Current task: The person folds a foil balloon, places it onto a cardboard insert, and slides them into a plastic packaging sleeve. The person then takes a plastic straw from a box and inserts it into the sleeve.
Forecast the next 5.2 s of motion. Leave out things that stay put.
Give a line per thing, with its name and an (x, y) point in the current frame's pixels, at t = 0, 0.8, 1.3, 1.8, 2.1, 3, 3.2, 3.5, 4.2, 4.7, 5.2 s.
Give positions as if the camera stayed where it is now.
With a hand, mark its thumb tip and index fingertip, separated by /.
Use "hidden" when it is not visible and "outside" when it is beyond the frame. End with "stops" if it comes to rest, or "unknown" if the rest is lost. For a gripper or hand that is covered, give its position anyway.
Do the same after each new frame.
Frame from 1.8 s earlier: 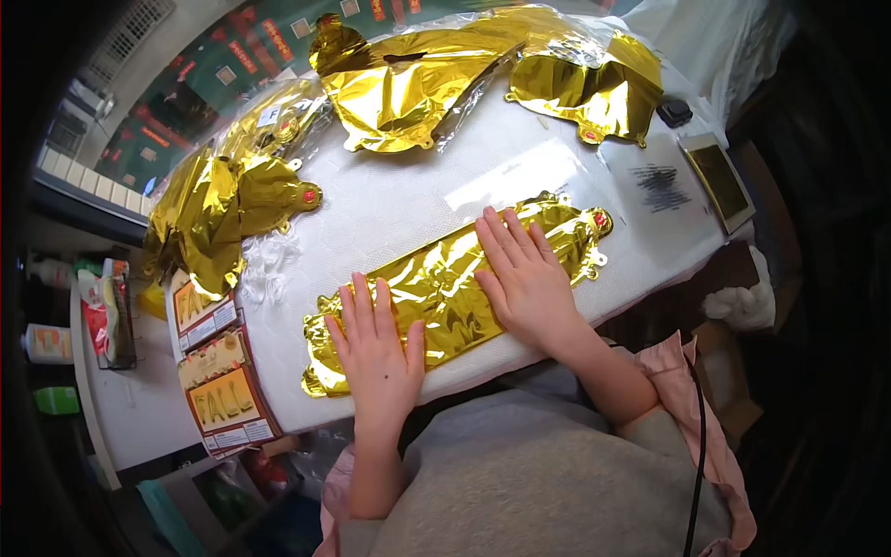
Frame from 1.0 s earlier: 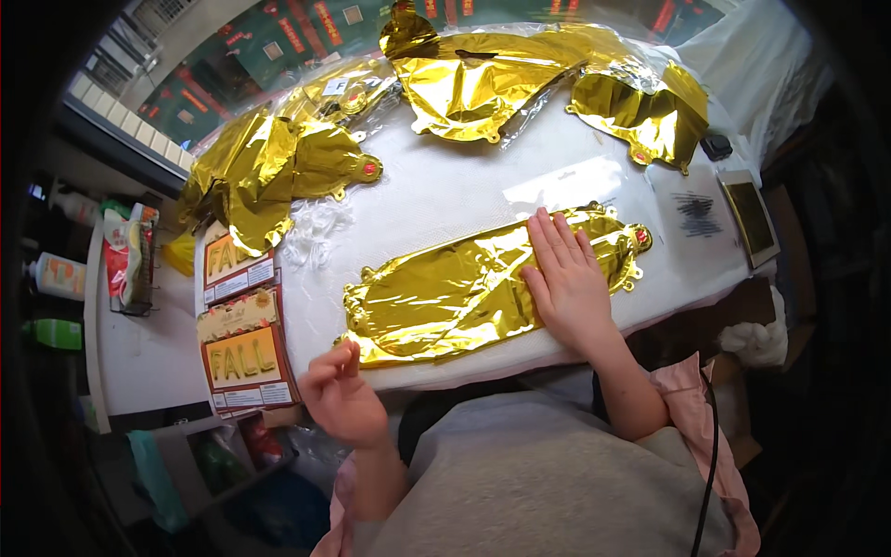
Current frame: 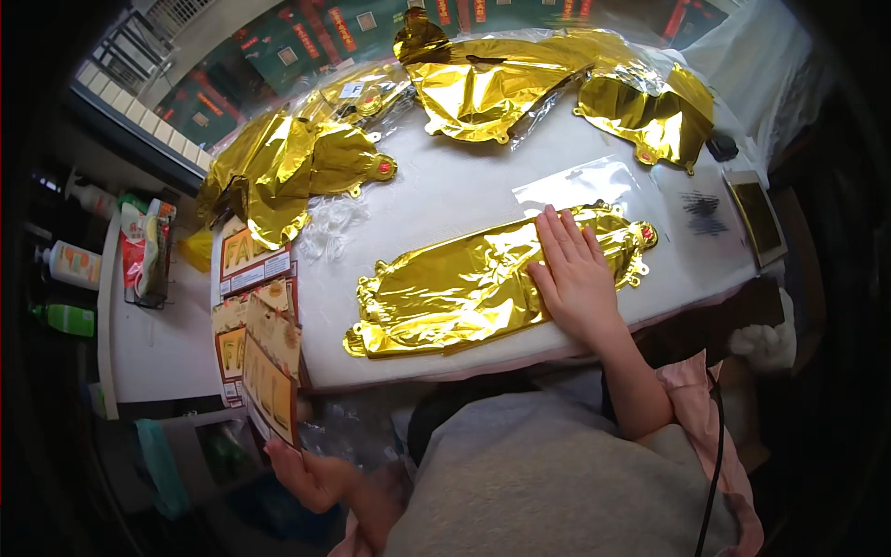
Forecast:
gold foil balloon stack: (494, 283) (494, 283) (494, 283) (494, 283) (494, 283) (494, 283) (494, 283) (451, 301) (565, 214) (552, 269) (558, 267)
FALL printed cardboard insert: (271, 373) (502, 284) (497, 282) (550, 265) (545, 270) (548, 269) (549, 270) (548, 269) (558, 275) (521, 219) (544, 278)
left hand: (290, 447)/(280, 444) (462, 325)/(430, 274) stops
right hand: (535, 263)/(544, 216) (533, 280)/(532, 231) (502, 299)/(491, 244) (527, 291)/(522, 249) (523, 298)/(517, 257) (524, 298)/(518, 254) (525, 297)/(517, 255) (525, 296)/(517, 255) (521, 302)/(522, 260) (526, 319)/(524, 305) (530, 315)/(526, 309)

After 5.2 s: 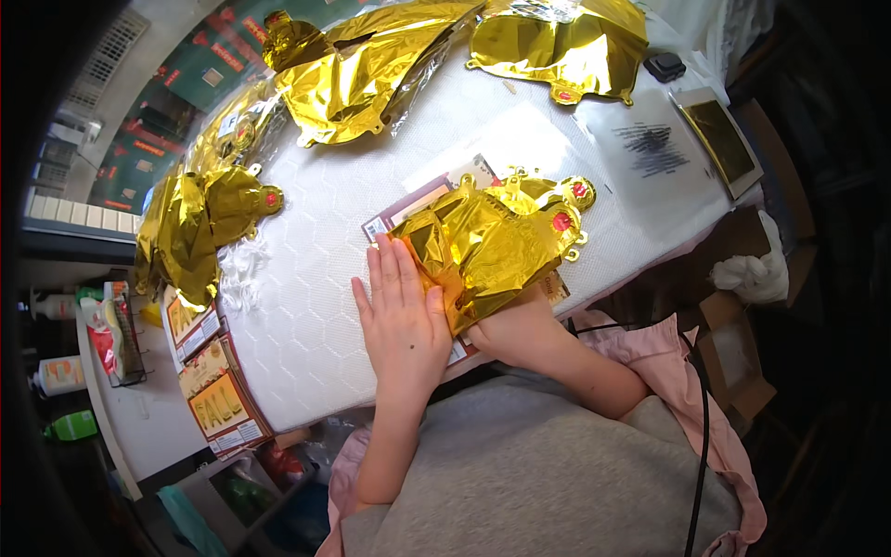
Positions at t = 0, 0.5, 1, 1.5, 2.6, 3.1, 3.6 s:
gold foil balloon stack: (484, 248) (475, 246) (497, 229) (477, 242) (475, 246) (475, 243) (482, 236)
FALL printed cardboard insert: (425, 205) (425, 205) (425, 205) (425, 205) (491, 305) (698, 180) (374, 328)
left hand: (431, 291)/(394, 242) (426, 291)/(393, 243) (439, 294)/(394, 243) (431, 293)/(394, 244) (425, 288)/(393, 238) (424, 286)/(391, 237) (406, 265)/(388, 235)
right hand: (461, 311)/(458, 303) (547, 298)/(545, 247) (404, 291)/(403, 231) (400, 372)/(378, 299) (530, 334)/(526, 317) (691, 258)/(714, 262) (452, 376)/(422, 355)

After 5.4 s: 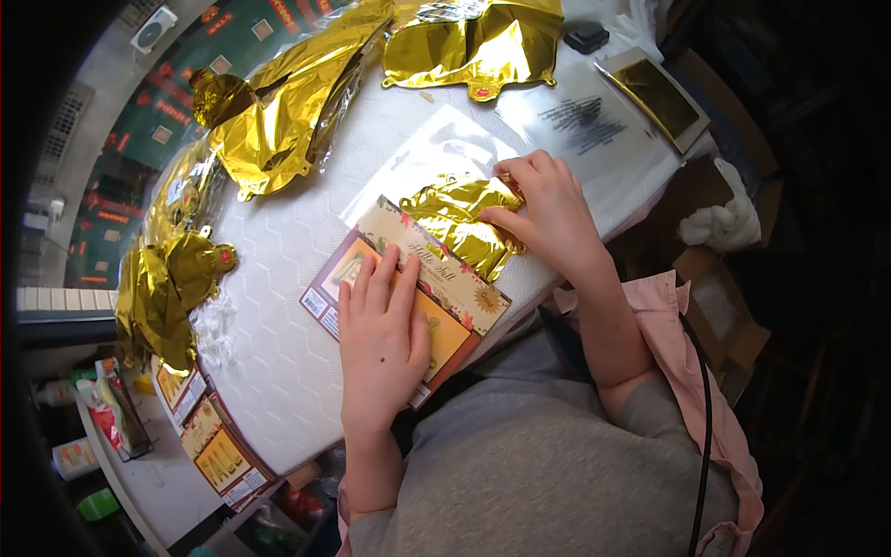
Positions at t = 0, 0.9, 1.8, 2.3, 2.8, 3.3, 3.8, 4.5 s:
gold foil balloon stack: (459, 226) (463, 228) (473, 223) (477, 222) (474, 219) (471, 219) (462, 227) (437, 261)
FALL printed cardboard insert: (405, 299) (413, 296) (417, 286) (416, 286) (415, 287) (413, 288) (412, 291) (412, 298)
left hand: (413, 314)/(413, 258) (423, 306)/(421, 255) (442, 304)/(428, 255) (442, 305)/(426, 255) unknown
right hand: (486, 212)/(502, 168) (460, 212)/(470, 170) (464, 204)/(460, 169) (464, 206)/(471, 188) (477, 203)/(488, 183) (474, 205)/(481, 188) (451, 222)/(466, 209) (445, 244)/(417, 219)

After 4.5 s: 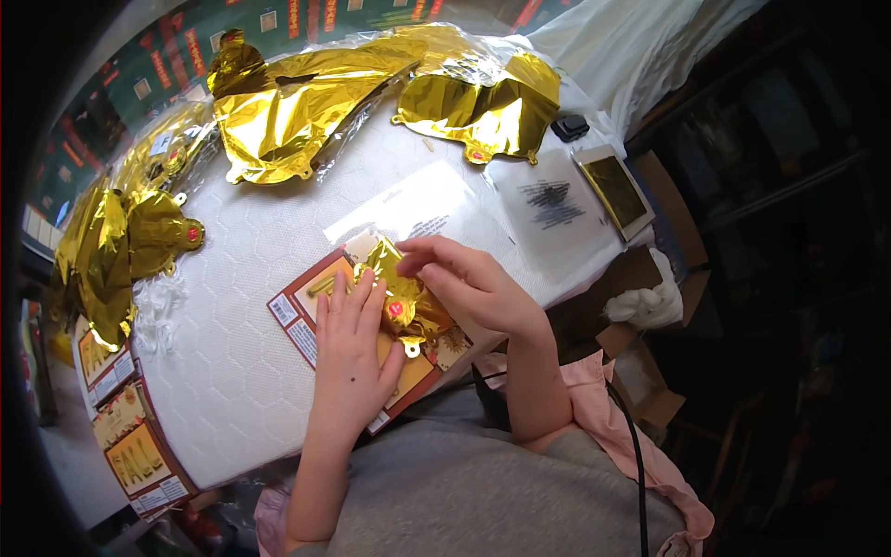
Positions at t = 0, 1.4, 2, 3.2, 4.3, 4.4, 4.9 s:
gold foil balloon stack: (408, 295) (380, 307) hidden (414, 284) stops
FALL printed cardboard insert: (368, 327) (359, 332) (259, 394) (345, 336) (363, 327) stops
left hand: (391, 344)/(379, 281) (394, 407)/(363, 351) (339, 451)/(288, 387) (402, 406)/(370, 341) (385, 361)/(376, 291) (386, 362)/(375, 293) unknown
right hand: (420, 281)/(398, 252) (394, 284)/(378, 244) unknown

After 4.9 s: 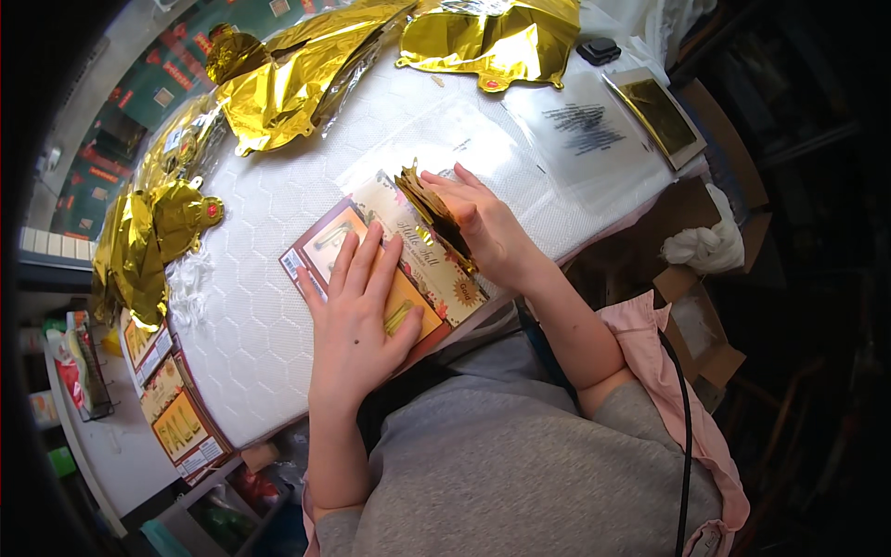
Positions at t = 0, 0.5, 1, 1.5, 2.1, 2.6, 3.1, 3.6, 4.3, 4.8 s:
gold foil balloon stack: (432, 220) (430, 220) (386, 264) (402, 259) (394, 263) (385, 260) (371, 263) (365, 253) (361, 344) (366, 331)
FALL printed cardboard insert: (383, 275) (382, 276) (376, 278) (373, 283) (373, 283) (365, 281) (283, 359) (262, 350) stops
right hand: (465, 213)/(417, 191) (457, 221)/(413, 190) (380, 325)/(394, 215) (417, 262)/(401, 198) (403, 263)/(382, 213) (402, 260)/(380, 213) (402, 257)/(378, 209) (402, 259)/(382, 216) (436, 284)/(387, 215) (402, 286)/(370, 265)

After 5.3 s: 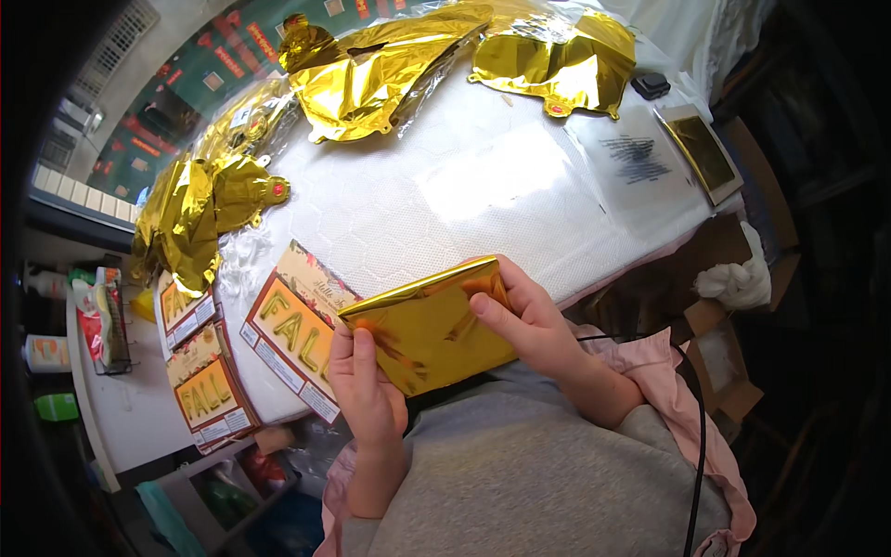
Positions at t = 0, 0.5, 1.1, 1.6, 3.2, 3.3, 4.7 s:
gold foil balloon stack: (432, 327) (442, 327) (462, 324) (465, 316) (568, 211) (568, 211) (488, 264)
FALL printed cardboard insert: (306, 330) (306, 330) (306, 330) (306, 330) (383, 296) (382, 294) (376, 301)
left hand: (356, 336)/(358, 306) (362, 333)/(382, 310) (388, 326)/(408, 307) (391, 325)/(395, 297) (325, 338)/(294, 312) (339, 336)/(295, 309) (385, 325)/(386, 315)
right hand: (473, 300)/(448, 275) (490, 288)/(458, 283) (510, 257)/(489, 260) (507, 250)/(492, 221) (615, 210)/(606, 199) (615, 211)/(607, 199) (526, 234)/(514, 218)

